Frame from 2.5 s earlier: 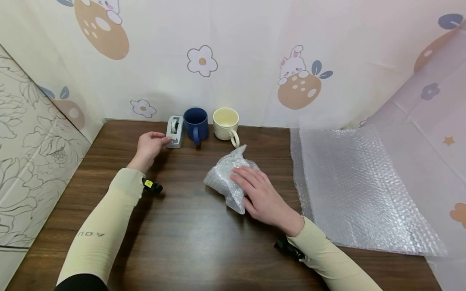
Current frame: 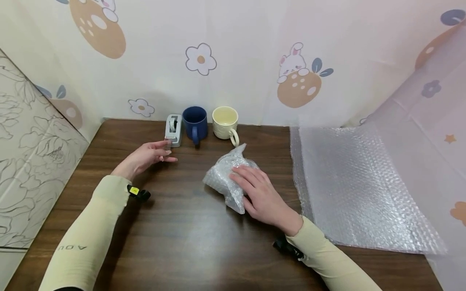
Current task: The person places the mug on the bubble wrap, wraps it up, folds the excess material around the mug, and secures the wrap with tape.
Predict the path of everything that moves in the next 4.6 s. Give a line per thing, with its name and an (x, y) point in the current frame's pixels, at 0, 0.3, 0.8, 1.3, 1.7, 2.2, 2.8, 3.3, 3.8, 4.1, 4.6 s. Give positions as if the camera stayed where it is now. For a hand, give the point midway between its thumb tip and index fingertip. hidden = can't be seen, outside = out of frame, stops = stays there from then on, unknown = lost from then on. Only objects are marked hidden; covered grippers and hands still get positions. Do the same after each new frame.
strip of clear tape: (167, 150) (166, 149) (168, 145) (170, 149) (175, 143) (204, 146) (224, 160) (225, 158) (222, 156) (224, 157) (224, 159)
left hand: (175, 146) (172, 151) (171, 151) (173, 156) (179, 149) (214, 157) (232, 161) (231, 157) (227, 153) (228, 156) (229, 158)

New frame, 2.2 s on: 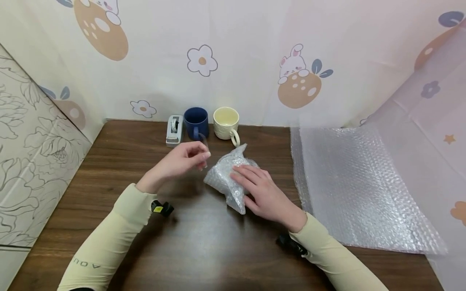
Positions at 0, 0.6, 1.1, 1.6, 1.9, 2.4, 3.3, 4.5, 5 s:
strip of clear tape: (205, 146) (225, 160) (226, 158) (223, 156) (225, 157) (225, 159) (225, 163) hidden hidden
left hand: (215, 157) (233, 161) (232, 157) (228, 153) (229, 155) (230, 158) (232, 161) (237, 154) (235, 156)
right hand: (244, 185) (244, 187) (244, 187) (244, 186) (243, 186) (243, 187) (243, 186) (242, 186) (254, 183)

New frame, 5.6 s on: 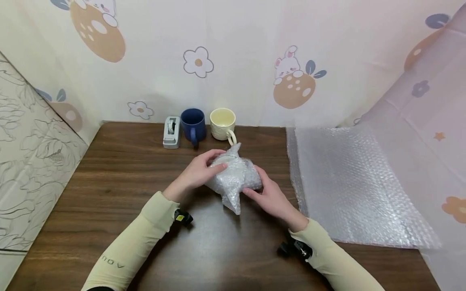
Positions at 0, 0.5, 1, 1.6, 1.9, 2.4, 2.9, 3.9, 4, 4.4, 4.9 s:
bubble-wrapped mug bundle: (232, 175) (212, 173) (197, 172) (181, 169) (173, 168) (147, 155) (126, 154) (122, 155) (122, 155) (122, 155) (113, 153)
left hand: (233, 158) (211, 157) (193, 156) (190, 165) (180, 161) (151, 147) (128, 144) (123, 143) (123, 144) (135, 147) (159, 155)
right hand: (253, 177) (232, 175) (216, 177) (196, 172) (207, 173) (227, 182) (291, 193) (322, 186) (325, 188) (338, 182) (342, 183)

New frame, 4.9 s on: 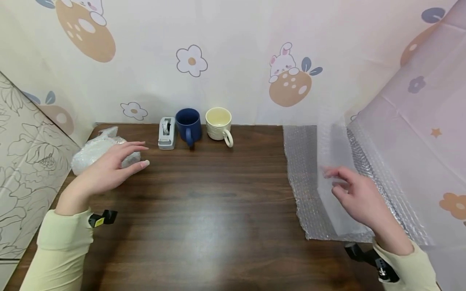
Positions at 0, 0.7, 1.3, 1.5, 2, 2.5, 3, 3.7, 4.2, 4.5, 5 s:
bubble wrap sheet: (349, 178) (257, 170) (234, 198) (226, 204) (222, 207) (221, 209) (227, 205) stops
left hand: (153, 157) (176, 161) (183, 176) (180, 189) (170, 195) (169, 201) (173, 197) (188, 148) (195, 133) (200, 134) (200, 136)
right hand: (338, 183) (290, 230) (272, 253) (270, 253) (269, 232) (275, 214) (280, 210) stops

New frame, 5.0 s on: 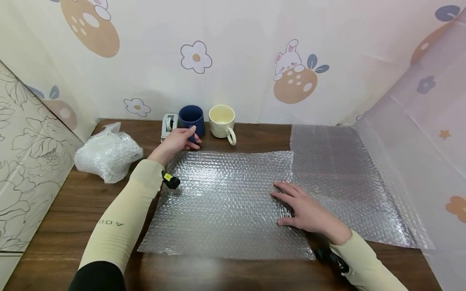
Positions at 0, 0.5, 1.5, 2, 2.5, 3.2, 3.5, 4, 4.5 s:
dark blue mug: (191, 121) (193, 119) (214, 152) (227, 180) stops
left hand: (203, 134) (201, 131) (209, 173) (217, 198) (219, 200) stops
right hand: (282, 209) (282, 209) (282, 209) (283, 208) (287, 201) (299, 163) (294, 167) (284, 159) (256, 169)

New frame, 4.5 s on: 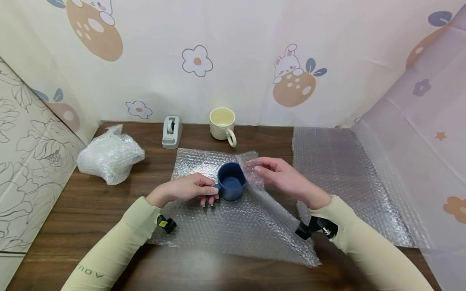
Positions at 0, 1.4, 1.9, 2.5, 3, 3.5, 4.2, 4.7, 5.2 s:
left hand: (222, 197) (223, 200) (224, 199) (201, 167) (188, 162) (191, 165) (221, 173) (233, 178) (233, 182)
right hand: (258, 169) (251, 193) (245, 193) (245, 197) (244, 196) (244, 192) stops

